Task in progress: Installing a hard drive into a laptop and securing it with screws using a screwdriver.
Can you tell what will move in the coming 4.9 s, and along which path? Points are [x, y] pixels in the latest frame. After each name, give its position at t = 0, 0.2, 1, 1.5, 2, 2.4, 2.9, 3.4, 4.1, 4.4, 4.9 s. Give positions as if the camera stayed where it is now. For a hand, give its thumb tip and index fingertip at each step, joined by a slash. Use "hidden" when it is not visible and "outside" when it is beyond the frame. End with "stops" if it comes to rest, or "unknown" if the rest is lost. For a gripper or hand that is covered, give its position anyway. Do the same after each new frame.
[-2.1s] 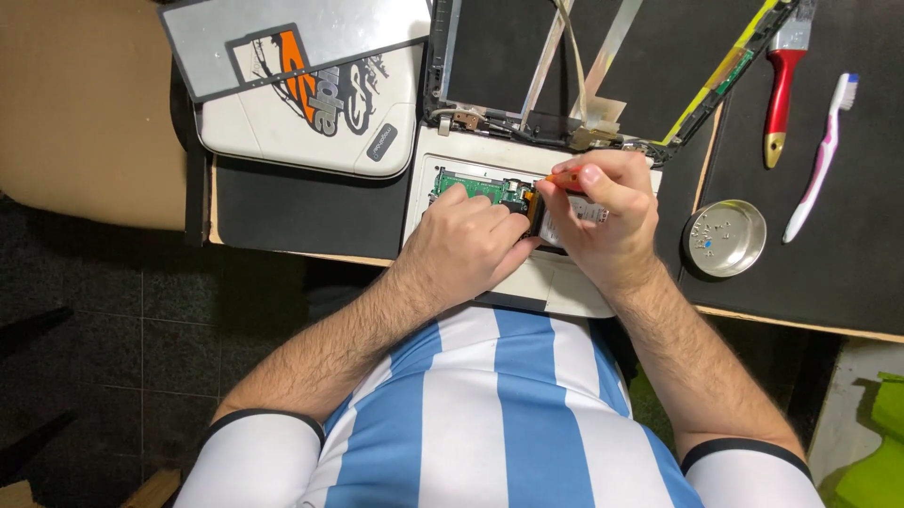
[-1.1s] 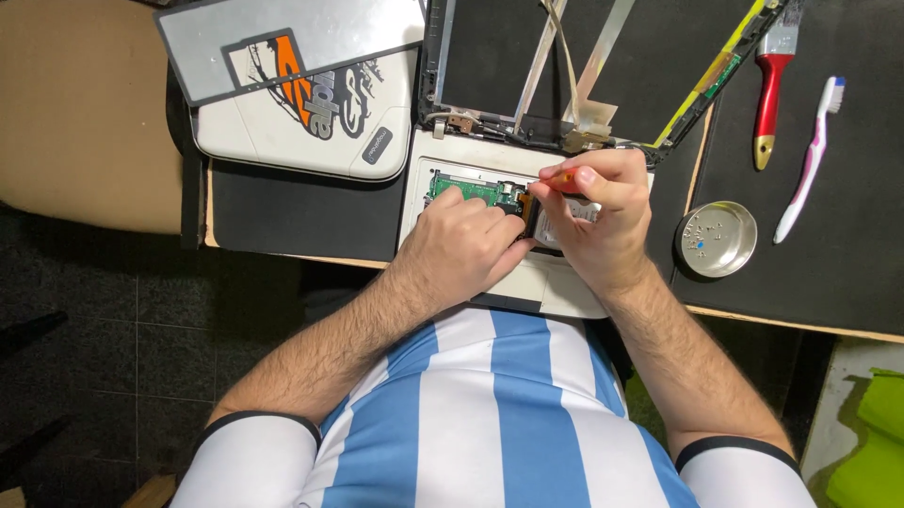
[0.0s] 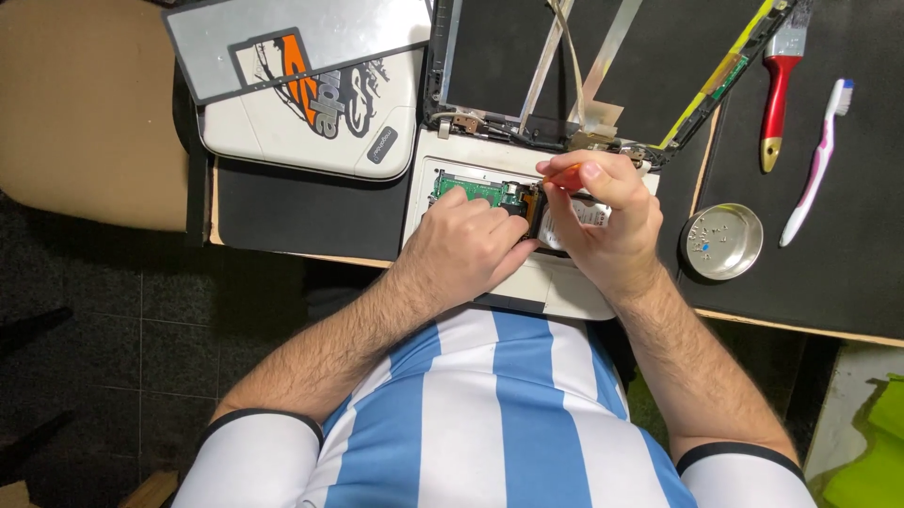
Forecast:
orange-handled screwdriver: [565, 178] [566, 178] [561, 182] [589, 172] [571, 168] [571, 167] [582, 169] [572, 171] stops
left hand: [533, 241]/[519, 231] [534, 239]/[519, 231] [534, 239]/[518, 232] [536, 241]/[534, 207] stops
right hand: [546, 177]/[575, 161] [549, 177]/[583, 163] [538, 175]/[579, 169] [565, 179]/[627, 146] [551, 180]/[603, 140] [550, 181]/[601, 136] [558, 180]/[618, 137] [549, 184]/[603, 141] [550, 183]/[604, 142] [548, 185]/[602, 142] [549, 186]/[601, 149]

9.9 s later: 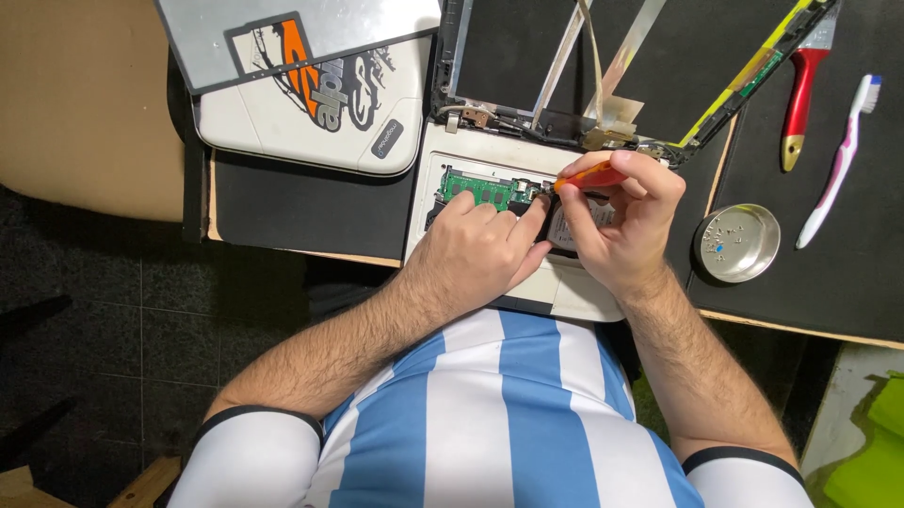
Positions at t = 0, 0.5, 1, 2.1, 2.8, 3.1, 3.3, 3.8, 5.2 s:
orange-handled screwdriver: [588, 178] [585, 179] [578, 184] [635, 186] [707, 277] [696, 298] [694, 299] [712, 304] [801, 267]
left hand: [546, 239]/[545, 203] [546, 239]/[545, 203] [548, 239]/[543, 211] [542, 226]/[532, 204] [455, 203]/[446, 212] [460, 216]/[413, 248] [456, 208]/[419, 243] [425, 208]/[410, 229] [436, 206]/[415, 229]
right hand: [563, 187]/[617, 155] [563, 189]/[615, 157] [555, 189]/[600, 170] [602, 189]/[692, 175] [683, 279]/[761, 262] [674, 298]/[746, 272] [674, 296]/[737, 266] [696, 299]/[771, 276] [774, 260]/[873, 274]

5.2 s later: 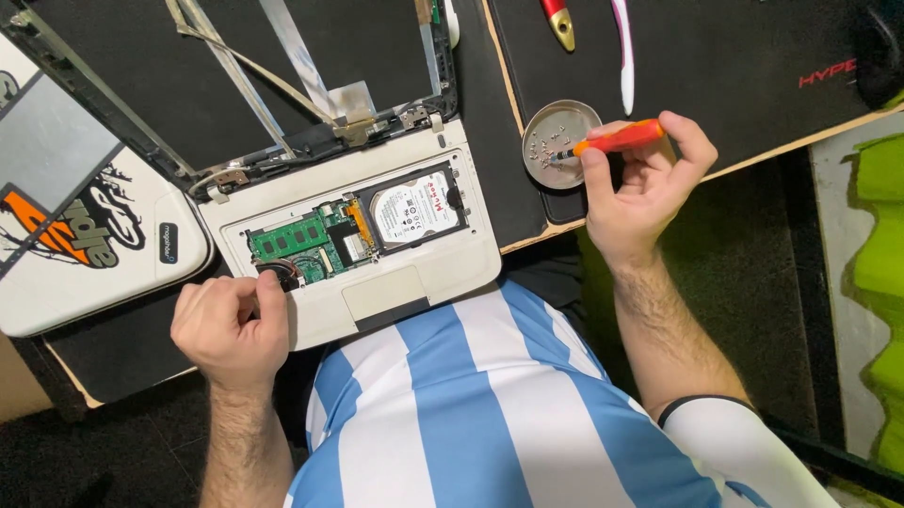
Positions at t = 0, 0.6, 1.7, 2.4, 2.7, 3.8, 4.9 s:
orange-handled screwdriver: [610, 141] [613, 142] [546, 166] [481, 204] [480, 210] [497, 146] [487, 137]
left hand: [266, 267]/[264, 298] [265, 270]/[264, 299] [367, 273]/[349, 291] [422, 246]/[412, 251] [418, 243]/[412, 251] [394, 281]/[341, 210] [387, 269]/[345, 208]
right hand: [587, 147]/[669, 114] [587, 147]/[673, 113] [529, 176]/[595, 126] [467, 215]/[523, 165] [465, 226]/[521, 178] [478, 153]/[530, 123] [470, 147]/[515, 105]

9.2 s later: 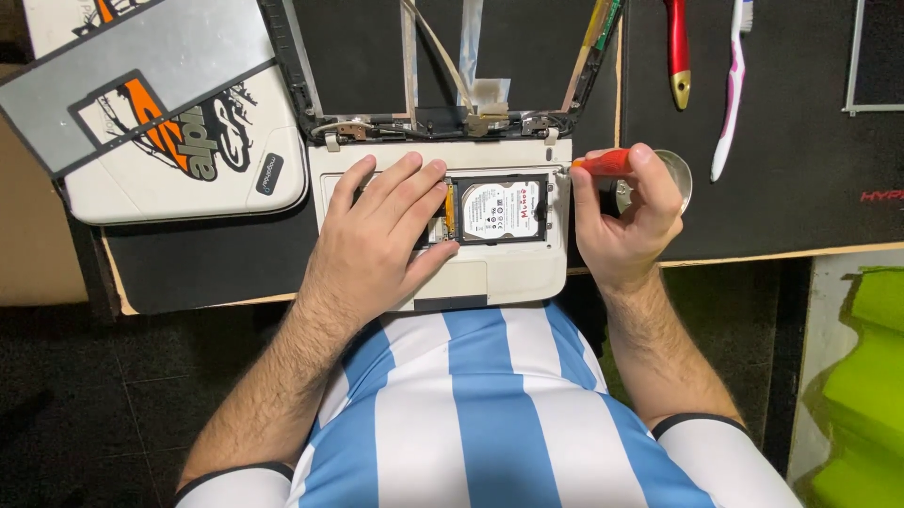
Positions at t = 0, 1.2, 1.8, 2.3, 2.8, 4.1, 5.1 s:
right hand: [576, 167]/[639, 147] [575, 166]/[618, 147] [578, 157]/[616, 150] [586, 160]/[621, 138] [574, 165]/[612, 160] [573, 162]/[610, 143] [572, 159]/[622, 157]

